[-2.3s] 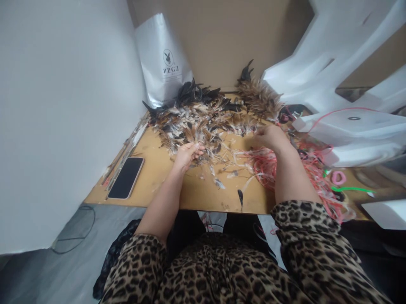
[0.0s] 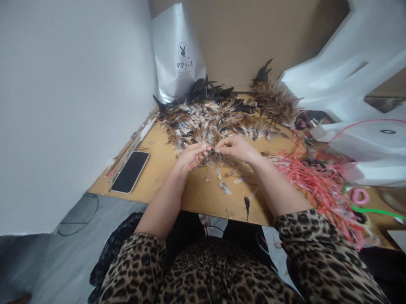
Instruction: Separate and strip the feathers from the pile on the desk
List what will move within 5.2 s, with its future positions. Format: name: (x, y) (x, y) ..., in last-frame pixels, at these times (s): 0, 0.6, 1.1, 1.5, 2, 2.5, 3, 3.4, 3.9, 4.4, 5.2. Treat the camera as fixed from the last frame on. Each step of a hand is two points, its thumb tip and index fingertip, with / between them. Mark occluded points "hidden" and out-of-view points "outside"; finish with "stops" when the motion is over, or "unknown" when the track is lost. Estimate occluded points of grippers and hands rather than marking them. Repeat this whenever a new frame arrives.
small bunch of brown and white feathers: (207, 142) (204, 138) (188, 133) (210, 141) (210, 143) (213, 147) (218, 153) (213, 143) (218, 150) (215, 147) (214, 145)
left hand: (207, 147)/(209, 147) (204, 144)/(206, 144) (196, 141)/(197, 143) (211, 150)/(213, 152) (213, 150)/(212, 153) (218, 157)/(215, 159) (224, 167)/(220, 170) (213, 148)/(212, 150) (222, 164)/(220, 167) (213, 154)/(214, 157) (215, 151)/(214, 152)
right hand: (215, 151)/(215, 152) (221, 144)/(222, 146) (223, 148)/(225, 150) (220, 151)/(221, 152) (220, 152)/(220, 153) (220, 151)/(220, 153) (219, 155)/(220, 157) (216, 152)/(217, 154) (221, 155)/(223, 158) (214, 156)/(216, 160) (215, 149)/(218, 152)

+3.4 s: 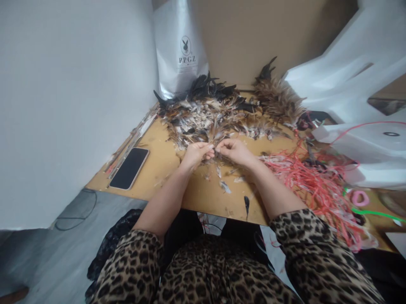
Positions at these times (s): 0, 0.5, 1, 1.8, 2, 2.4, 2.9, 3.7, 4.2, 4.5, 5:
small bunch of brown and white feathers: (214, 141) (219, 148) (216, 145) (215, 143) (215, 145) (228, 156) (221, 142) (219, 141) (218, 142) stops
left hand: (214, 146)/(213, 148) (223, 162)/(221, 165) (214, 152)/(215, 155) (216, 149)/(215, 150) (215, 153)/(215, 156) (220, 162)/(219, 165) (217, 153)/(219, 155) (215, 147)/(216, 149) (217, 148)/(220, 149) (217, 149)/(217, 151) (217, 154)/(218, 152)
right hand: (217, 150)/(217, 152) (222, 154)/(224, 157) (215, 154)/(216, 159) (216, 147)/(218, 150) (217, 152)/(218, 156) (221, 153)/(222, 154) (218, 147)/(222, 152) (220, 147)/(227, 152) (219, 150)/(228, 153) (217, 152)/(224, 155) (218, 152)/(220, 155)

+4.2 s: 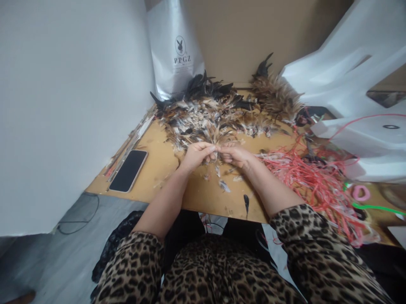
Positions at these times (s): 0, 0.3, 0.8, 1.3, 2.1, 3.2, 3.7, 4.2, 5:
right hand: (217, 150)/(226, 152) (215, 152)/(223, 155) (215, 152)/(218, 155) (219, 149)/(217, 148) (218, 151)/(216, 152) (216, 151)/(213, 149) (216, 153)/(213, 154) stops

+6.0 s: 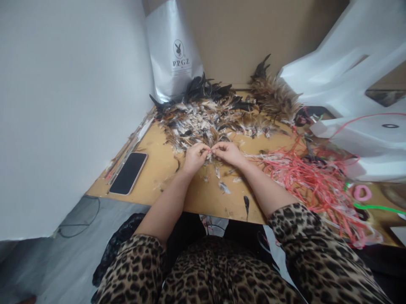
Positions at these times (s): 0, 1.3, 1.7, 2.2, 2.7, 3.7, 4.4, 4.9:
left hand: (207, 151)/(210, 151) (213, 149)/(209, 147) (210, 149)/(209, 148) (217, 152)/(214, 149) (215, 152)/(215, 150) (214, 147)/(209, 147) (215, 151)/(210, 150) (217, 154)/(215, 153)
right hand: (212, 152)/(212, 153) (217, 145)/(216, 146) (216, 147)/(215, 147) (216, 143)/(220, 145) (218, 144)/(220, 146) (214, 147)/(216, 148) (215, 146)/(217, 148) (217, 147)/(220, 149)

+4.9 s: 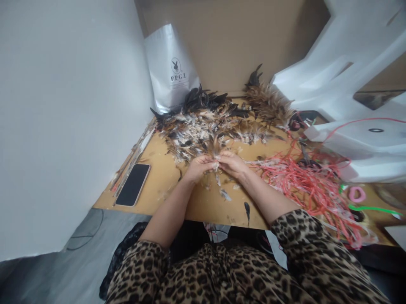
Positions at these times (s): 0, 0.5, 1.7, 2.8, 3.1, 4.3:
small bunch of brown and white feathers: (215, 153) (213, 153) (235, 135) (262, 132) hidden hidden
left hand: (216, 164)/(215, 162) (213, 158)/(209, 158) (213, 157)/(212, 156) (204, 153)/(203, 153) (194, 150)/(195, 150) (188, 149)/(190, 150)
right hand: (216, 158)/(219, 159) (212, 158)/(218, 162) (232, 141)/(236, 146) (267, 136)/(265, 138) (234, 143)/(233, 143) (190, 135)/(188, 131)

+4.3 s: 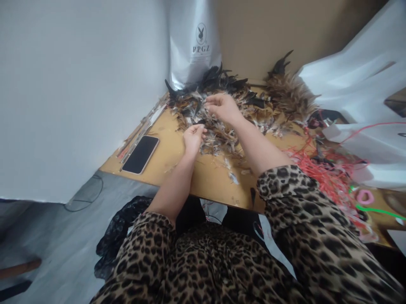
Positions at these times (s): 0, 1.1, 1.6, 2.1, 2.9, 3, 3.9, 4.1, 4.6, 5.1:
small tuft of brown and grey feathers: hidden (197, 127) (186, 129) (198, 130) (218, 132) (221, 135) (225, 139) (224, 138) stops
left hand: (203, 125)/(204, 127) (195, 121)/(195, 122) (187, 127)/(184, 128) unknown
right hand: (208, 110)/(206, 105) (220, 140)/(217, 137) (213, 141)/(212, 141) (226, 139)/(222, 136) (233, 134)/(231, 134) (229, 143)/(228, 141) (228, 139)/(229, 140) (227, 136)/(228, 138) (223, 133)/(225, 134) (229, 139)/(228, 137)

